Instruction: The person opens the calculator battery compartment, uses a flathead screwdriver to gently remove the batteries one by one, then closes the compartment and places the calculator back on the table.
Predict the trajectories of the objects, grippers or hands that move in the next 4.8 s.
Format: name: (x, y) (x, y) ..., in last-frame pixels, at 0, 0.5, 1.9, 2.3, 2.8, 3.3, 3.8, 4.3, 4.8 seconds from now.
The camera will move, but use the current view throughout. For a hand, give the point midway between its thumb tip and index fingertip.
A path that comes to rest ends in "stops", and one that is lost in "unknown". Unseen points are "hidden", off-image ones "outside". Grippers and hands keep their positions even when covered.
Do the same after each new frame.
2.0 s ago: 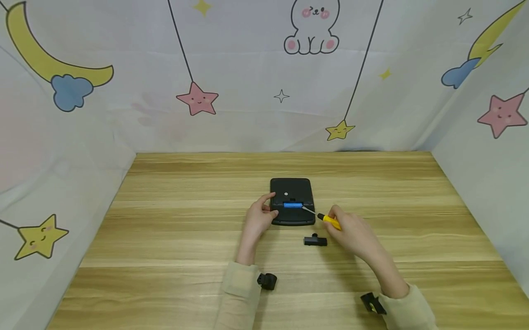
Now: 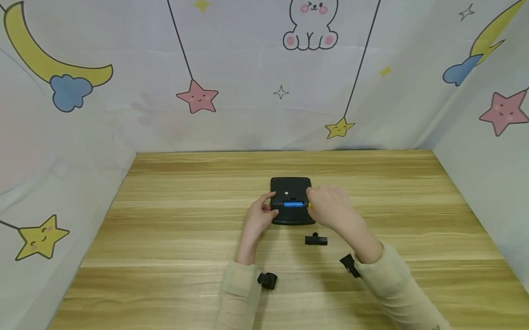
yellow-handled screwdriver: (310, 206) (315, 201) (314, 217) (330, 213) (330, 211) (331, 212) (328, 214) (336, 212) (351, 211)
right hand: (308, 206) (312, 206) (308, 216) (325, 212) (324, 209) (327, 211) (324, 212) (330, 213) (345, 213)

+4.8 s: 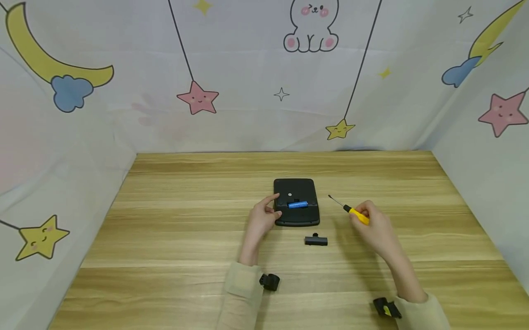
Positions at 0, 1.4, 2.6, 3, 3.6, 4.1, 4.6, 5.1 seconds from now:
yellow-handled screwdriver: (353, 212) (364, 221) (368, 231) stops
right hand: (347, 213) (359, 222) (362, 232) (362, 234) (361, 235) (360, 234) (358, 228) (355, 218)

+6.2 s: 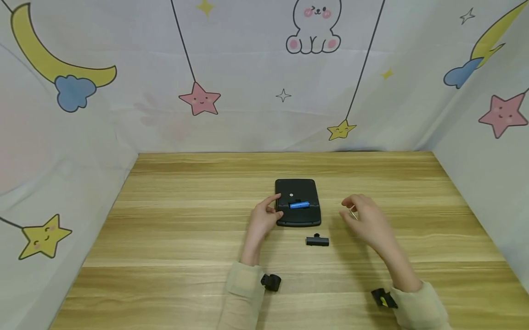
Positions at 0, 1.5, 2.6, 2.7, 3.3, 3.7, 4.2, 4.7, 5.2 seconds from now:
right hand: (335, 208) (304, 207) (294, 206) (294, 206) (294, 206) (295, 206) (295, 206) stops

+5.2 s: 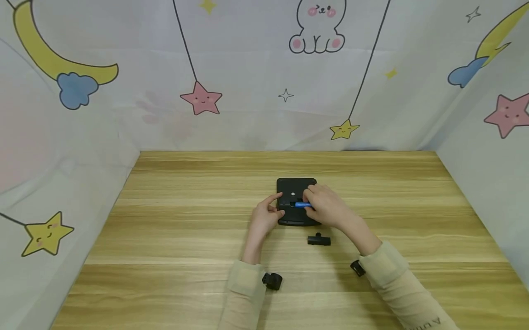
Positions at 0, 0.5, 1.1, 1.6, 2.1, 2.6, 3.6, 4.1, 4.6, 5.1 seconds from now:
blue battery: (305, 204) (313, 209) (321, 214) (327, 216) (333, 220) (338, 225) (342, 230) stops
right hand: (300, 206) (308, 210) (316, 214) (322, 216) (329, 221) (333, 224) (336, 229) stops

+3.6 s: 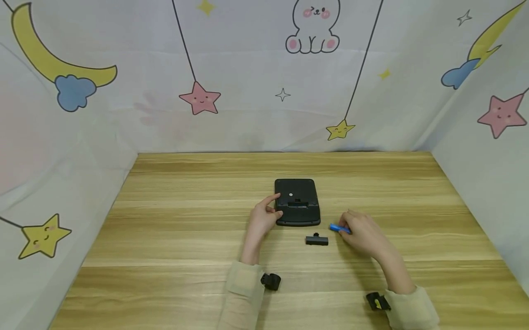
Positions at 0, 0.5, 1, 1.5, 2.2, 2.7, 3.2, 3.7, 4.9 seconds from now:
right hand: (333, 229) (334, 229) (334, 229) (335, 229) (334, 228) (332, 226) (326, 227) (320, 228) (307, 236)

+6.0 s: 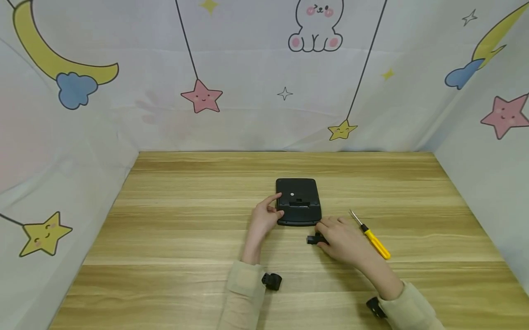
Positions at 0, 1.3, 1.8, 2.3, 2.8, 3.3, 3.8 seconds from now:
black battery cover: (318, 239) (316, 229) (313, 221) (311, 215) (308, 207) (303, 202) (301, 201)
right hand: (312, 237) (311, 227) (308, 220) (305, 214) (302, 207) (297, 201) (295, 199)

